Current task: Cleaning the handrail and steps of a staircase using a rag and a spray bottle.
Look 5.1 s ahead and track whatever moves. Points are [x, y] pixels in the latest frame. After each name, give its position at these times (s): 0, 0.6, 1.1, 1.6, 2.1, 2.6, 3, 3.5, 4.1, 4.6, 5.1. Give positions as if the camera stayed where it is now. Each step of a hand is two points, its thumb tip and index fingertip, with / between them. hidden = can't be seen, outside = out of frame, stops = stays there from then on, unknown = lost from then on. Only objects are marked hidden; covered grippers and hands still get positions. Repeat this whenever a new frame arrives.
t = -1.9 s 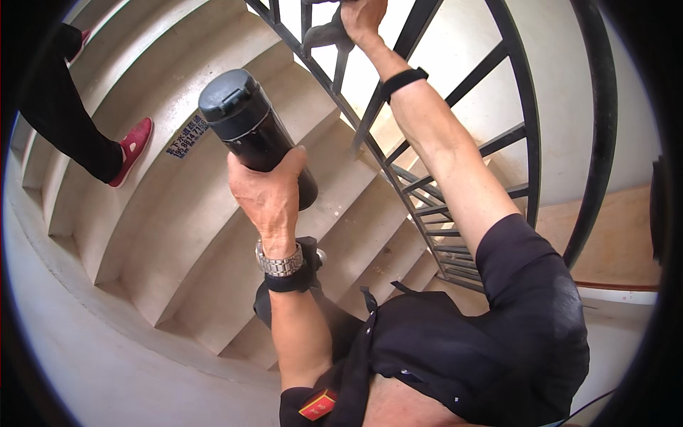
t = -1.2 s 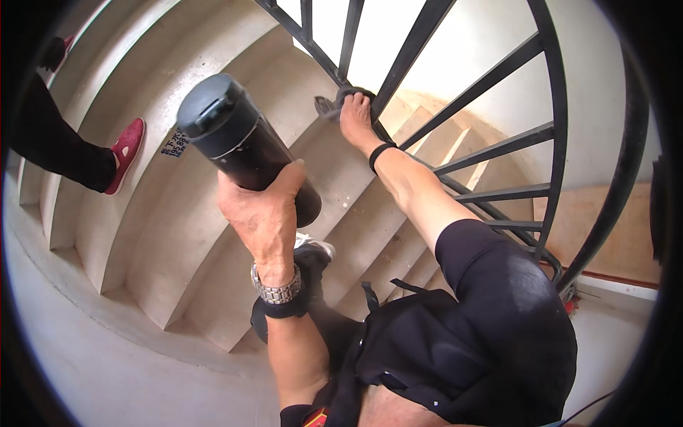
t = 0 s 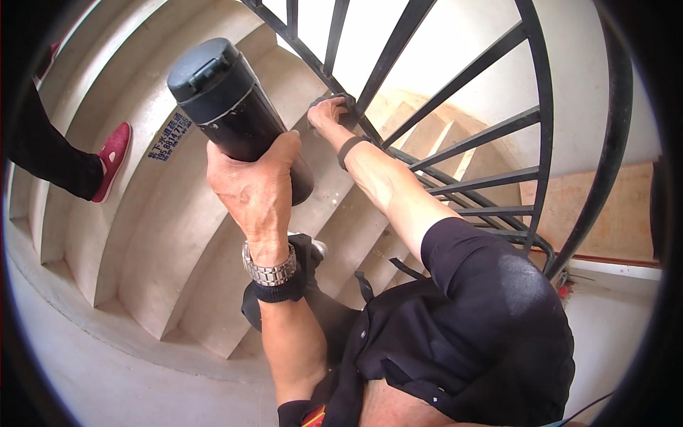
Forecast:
black bottle with gray lid: [239, 117] [240, 114] [262, 120] [241, 122] [241, 115] [237, 128] [244, 151] [248, 175] [274, 160] [271, 164] [263, 182]
gray rag: [336, 106] [329, 104] [326, 76] outside [305, 50] [321, 113] [348, 156] [330, 116] [387, 30] [377, 42] [349, 131]
left hand: [289, 136]/[258, 125] [293, 133]/[258, 120] [309, 135]/[272, 121] [287, 140]/[253, 131] [282, 135]/[246, 128] [285, 144]/[257, 141] [292, 163]/[261, 162] [315, 175]/[277, 158] [317, 180]/[278, 165] [320, 179]/[283, 166] [328, 201]/[286, 183]
right hand: [320, 106]/[348, 99] [320, 101]/[339, 89] [332, 64]/[354, 53] outside [286, 68]/[291, 48] [340, 125]/[342, 121] [367, 161]/[370, 159] [378, 67]/[368, 60] [394, 17]/[388, 9] [374, 49]/[386, 38] [342, 134]/[346, 129]

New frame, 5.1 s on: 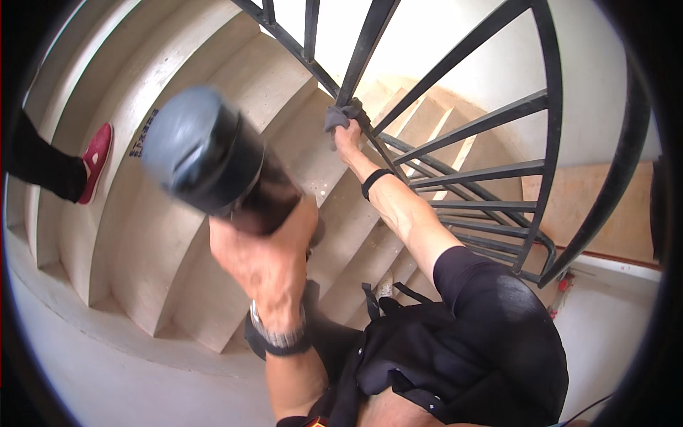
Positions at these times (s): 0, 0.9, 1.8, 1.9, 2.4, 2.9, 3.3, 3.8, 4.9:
black bottle with gray lid: [233, 179] [189, 265] [197, 262] [200, 257] [188, 264] [191, 259] [199, 249] [219, 217] [248, 196]
gray rag: [344, 117] [348, 128] [310, 147] [329, 132] [325, 116] [318, 113] [321, 109] [309, 127] [459, 202]
left hand: [304, 199]/[259, 179] [249, 251]/[185, 237] [252, 254]/[211, 236] [257, 253]/[215, 230] [255, 244]/[182, 226] [253, 251]/[196, 234] [259, 258]/[220, 224] [278, 221]/[244, 199] [292, 201]/[254, 194]
right hand: [336, 121]/[341, 115] [337, 130]/[347, 124] [303, 142]/[308, 148] [323, 123]/[327, 132] [331, 105]/[333, 105] [308, 125]/[311, 122] [335, 118]/[338, 112] [320, 123]/[321, 113] [560, 179]/[557, 156]

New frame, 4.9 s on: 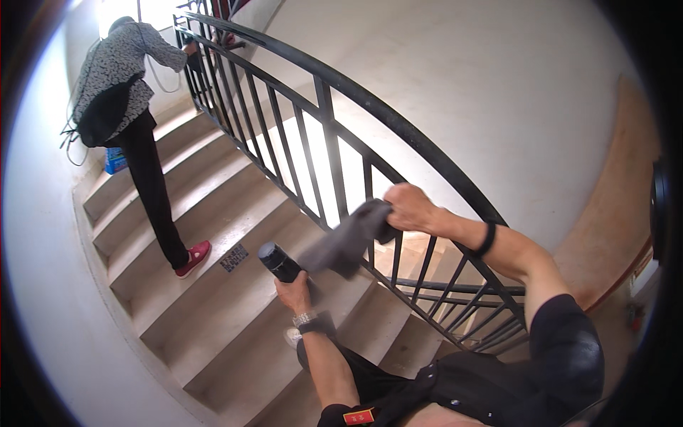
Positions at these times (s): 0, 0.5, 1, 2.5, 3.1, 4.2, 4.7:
black bottle with gray lid: [286, 269] [309, 280] [556, 234] [344, 241] [343, 265] [341, 369] [373, 337]
gray rag: [350, 239] [509, 253] [506, 264] [495, 263] [569, 246] [613, 262] [603, 259]
left hand: [304, 271]/[289, 272] [340, 293]/[318, 278] [605, 330]/[503, 205] [377, 248]/[335, 224] [375, 271]/[326, 238] [370, 392]/[321, 362] [397, 341]/[361, 320]
right hand: [395, 212]/[394, 207] [521, 243]/[519, 236] [512, 262]/[516, 246] [504, 262]/[504, 246] [594, 224]/[574, 196] [615, 273]/[615, 251] [617, 245]/[622, 232]

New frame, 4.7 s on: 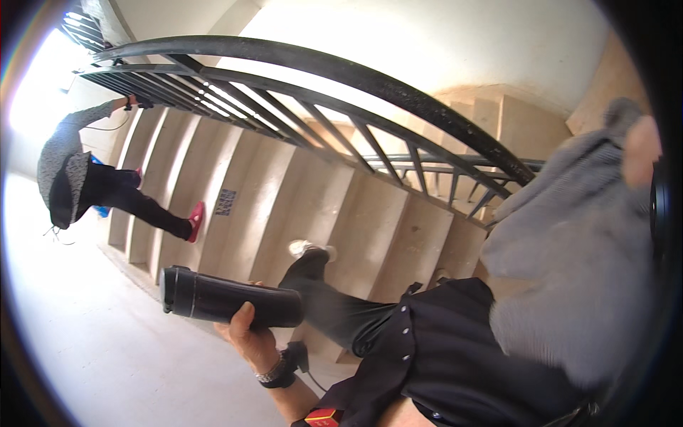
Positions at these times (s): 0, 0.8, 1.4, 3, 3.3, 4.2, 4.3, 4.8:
black bottle with gray lid: [231, 300] [265, 218] [253, 185] [238, 198] [234, 199] [258, 195] [261, 192] [255, 193]
gray rag: [571, 251] [425, 165] [297, 78] [195, 38] [201, 57] [308, 105] [378, 126] [487, 190]
left hand: [246, 304]/[231, 281] [281, 216]/[271, 213] [266, 186]/[254, 187] [249, 196]/[239, 198] [247, 199]/[237, 200] [267, 193]/[259, 190] stops
right hand: [621, 228]/[640, 208] [449, 143]/[455, 137] [291, 79]/[299, 68] [148, 8]/outside [151, 44]/[177, 37] [301, 81]/[315, 50] [372, 108]/[384, 79] [495, 166]/[507, 142]

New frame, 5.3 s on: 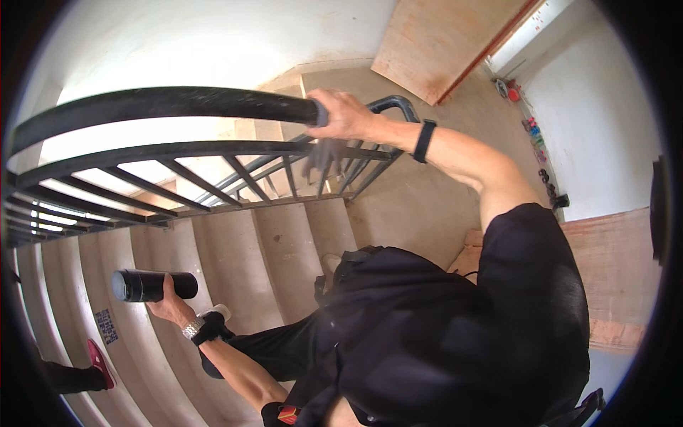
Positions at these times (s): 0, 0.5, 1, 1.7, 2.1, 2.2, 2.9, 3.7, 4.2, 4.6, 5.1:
black bottle with gray lid: [155, 286] [193, 309] [231, 334] [326, 352] [381, 357] [388, 357] [404, 341] [420, 322] [426, 326] [407, 307] [310, 265]
gray rag: [323, 149] [369, 160] [375, 160] [383, 161] [396, 164] [398, 164] [408, 155] [399, 141] [390, 193] [361, 171] [346, 175]
left hand: [166, 275]/[151, 275] [215, 299]/[195, 296] [253, 321]/[227, 320] [338, 337]/[319, 345] [391, 343]/[372, 353] [396, 342]/[377, 352] [411, 296]/[395, 309] [424, 306]/[413, 319] [429, 311]/[417, 323] [416, 282]/[402, 294] [327, 252]/[309, 266]
right hand: [311, 130]/[309, 99] [371, 141]/[371, 121] [384, 146]/[383, 126] [378, 137]/[379, 118] [389, 145]/[390, 127] [390, 145]/[392, 127] [397, 140]/[394, 134] [404, 123]/[401, 121] [385, 173]/[380, 171] [359, 150]/[354, 142] [302, 141]/[299, 137]

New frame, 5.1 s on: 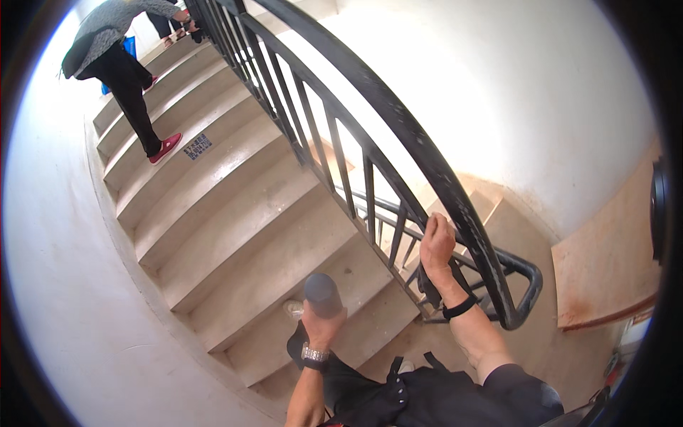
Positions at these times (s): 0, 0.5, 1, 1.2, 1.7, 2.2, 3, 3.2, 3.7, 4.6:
black bottle with gray lid: [322, 298] [312, 251] [290, 246] [290, 248] [281, 254] [283, 260] [289, 253] [290, 248] [296, 252] [294, 253]
gray rag: [429, 283] [370, 187] [360, 241] [354, 257] [305, 155] [321, 165] [324, 196] [335, 221] [328, 195] [344, 197]
left hand: [342, 308]/[321, 298] [329, 255]/[313, 250] [303, 248]/[286, 244] [301, 250]/[284, 247] [292, 255]/[275, 251] [295, 261]/[278, 256] [296, 259]/[279, 254] [300, 253]/[282, 247] [303, 259]/[287, 253] [301, 262]/[285, 255]
right hand: [430, 218]/[433, 214] [386, 140]/[396, 137] [375, 224]/[373, 222] [367, 226]/[364, 232] [309, 149]/[312, 145] [317, 173]/[327, 156] [331, 206]/[329, 200] [345, 206]/[345, 203] [337, 204]/[339, 201] [353, 199]/[353, 193]

